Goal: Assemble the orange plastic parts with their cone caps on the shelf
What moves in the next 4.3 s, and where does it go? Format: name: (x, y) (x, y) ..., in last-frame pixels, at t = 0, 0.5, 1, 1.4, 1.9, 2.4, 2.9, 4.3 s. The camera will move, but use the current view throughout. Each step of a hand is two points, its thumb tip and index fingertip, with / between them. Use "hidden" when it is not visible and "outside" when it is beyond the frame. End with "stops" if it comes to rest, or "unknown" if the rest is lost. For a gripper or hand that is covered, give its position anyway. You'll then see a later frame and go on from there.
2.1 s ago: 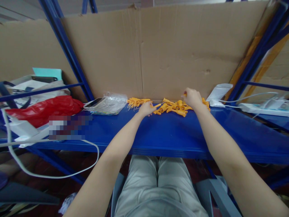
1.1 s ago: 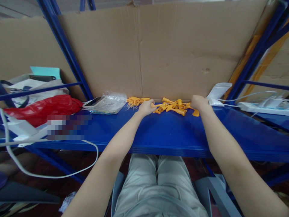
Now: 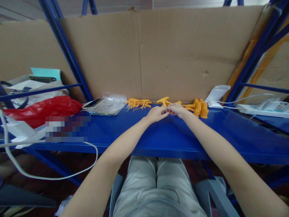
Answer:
orange T-shaped handle: (163, 101) (161, 102) (162, 102) (162, 102) (164, 99) (153, 95) (145, 102) (144, 101)
orange T-shaped handle: hidden hidden hidden hidden hidden hidden (155, 112) (149, 116)
left hand: (168, 113)/(168, 113) (168, 111)/(167, 113) (165, 111)/(164, 111) (165, 111)/(166, 113) (168, 112)/(165, 112) (159, 103)/(157, 105) (146, 106)/(148, 108) (157, 112)/(153, 114)
right hand: (163, 107)/(167, 109) (162, 107)/(165, 108) (162, 108)/(162, 108) (163, 109)/(162, 109) (163, 105)/(163, 106) (166, 105)/(164, 105) (164, 114)/(161, 109) (173, 98)/(170, 98)

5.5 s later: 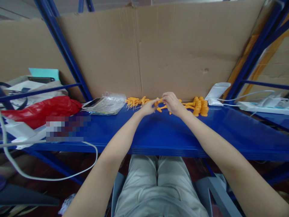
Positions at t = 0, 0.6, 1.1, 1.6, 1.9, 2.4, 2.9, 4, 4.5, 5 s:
orange cone cap: (165, 101) (167, 102) (168, 101) (166, 103) (166, 102) (166, 103) (168, 103) (169, 106) (178, 101) (195, 99)
right hand: (163, 100)/(159, 102) (167, 104)/(164, 99) (167, 103)/(166, 101) (166, 103)/(163, 102) (166, 102)/(163, 100) (166, 103)/(163, 102) (167, 106)/(165, 103) (167, 107)/(166, 104) (176, 103)/(176, 101) (193, 101)/(193, 97)

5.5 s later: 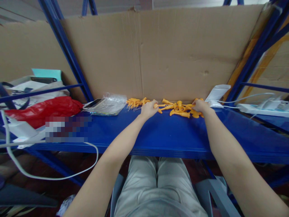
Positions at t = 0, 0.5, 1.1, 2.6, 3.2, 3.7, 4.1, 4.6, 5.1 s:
orange T-shaped handle: (157, 105) (157, 106) (158, 107) (169, 98) (161, 97) (151, 102) (155, 105) stops
left hand: (157, 107)/(157, 104) (157, 107)/(157, 104) (157, 108)/(159, 105) (172, 114)/(171, 113) (160, 101)/(161, 103) (146, 104)/(147, 105) (146, 107)/(148, 106) (146, 109)/(146, 108) (149, 111)/(151, 111)

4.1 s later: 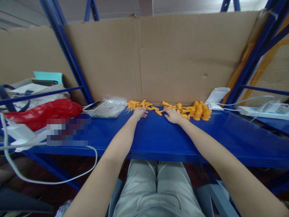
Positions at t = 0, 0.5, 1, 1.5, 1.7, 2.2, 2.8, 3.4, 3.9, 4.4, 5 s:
orange T-shaped handle: (159, 113) (159, 113) (159, 113) (159, 115) (161, 117) (164, 117) (164, 117) (165, 112) (163, 107) (158, 107) (157, 106)
orange cone cap: hidden hidden hidden hidden hidden (160, 110) (157, 111) (159, 109) (160, 110) (163, 109) (167, 108)
left hand: (146, 109)/(148, 109) (145, 112)/(146, 110) (149, 113)/(151, 113) (151, 113)/(153, 112) (151, 114)/(155, 114) (151, 116)/(155, 112) (151, 115)/(155, 114) (152, 115)/(156, 112) (163, 113)/(164, 107) (160, 109)/(160, 108) (158, 108)/(160, 101)
right hand: (164, 114)/(162, 109) (164, 114)/(163, 108) (164, 114)/(161, 109) (160, 114)/(159, 112) (158, 117)/(160, 117) (162, 115)/(163, 115) (157, 120)/(161, 117) (157, 113)/(161, 108) (161, 103)/(161, 110) (159, 105)/(157, 110) (166, 109)/(166, 108)

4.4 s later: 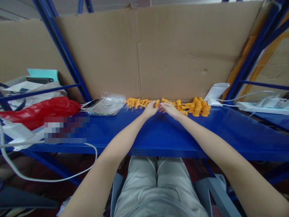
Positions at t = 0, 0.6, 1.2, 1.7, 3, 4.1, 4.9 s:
left hand: (159, 106)/(159, 105) (157, 105)/(159, 98) (153, 103)/(158, 98) (155, 105)/(158, 99) (159, 109)/(160, 105) (158, 106)/(158, 107) (157, 108)/(158, 107)
right hand: (158, 102)/(156, 107) (165, 106)/(165, 104) (164, 104)/(163, 102) (166, 104)/(165, 101) (168, 105)/(165, 104) (167, 101)/(165, 101) (167, 108)/(164, 105)

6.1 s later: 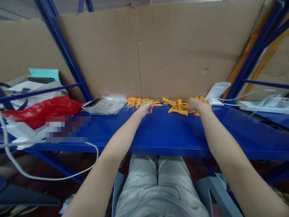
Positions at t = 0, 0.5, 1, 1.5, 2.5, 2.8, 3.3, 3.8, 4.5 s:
orange T-shaped handle: (154, 105) (154, 105) (154, 102) (156, 101) (165, 105) (162, 100) (148, 103) stops
orange cone cap: (189, 105) (189, 111) (191, 112) (192, 109) stops
orange T-handle with cone cap: (178, 112) (178, 112) (178, 112) (178, 112) (178, 112) (178, 112) (168, 110) (172, 116) (166, 118)
left hand: (154, 104)/(153, 104) (154, 104)/(153, 104) (154, 103)/(154, 97) (154, 100)/(151, 96) (167, 107)/(167, 110) (163, 104)/(165, 105) (148, 104)/(149, 105) (148, 104)/(146, 103) (159, 111)/(164, 108)
right hand: (189, 108)/(187, 106) (187, 110)/(186, 107) (188, 108)/(187, 106) (166, 106)/(160, 103) (168, 108)/(163, 102) (169, 107)/(163, 97) (170, 112)/(166, 108) (167, 112)/(165, 106) (163, 114)/(161, 111)

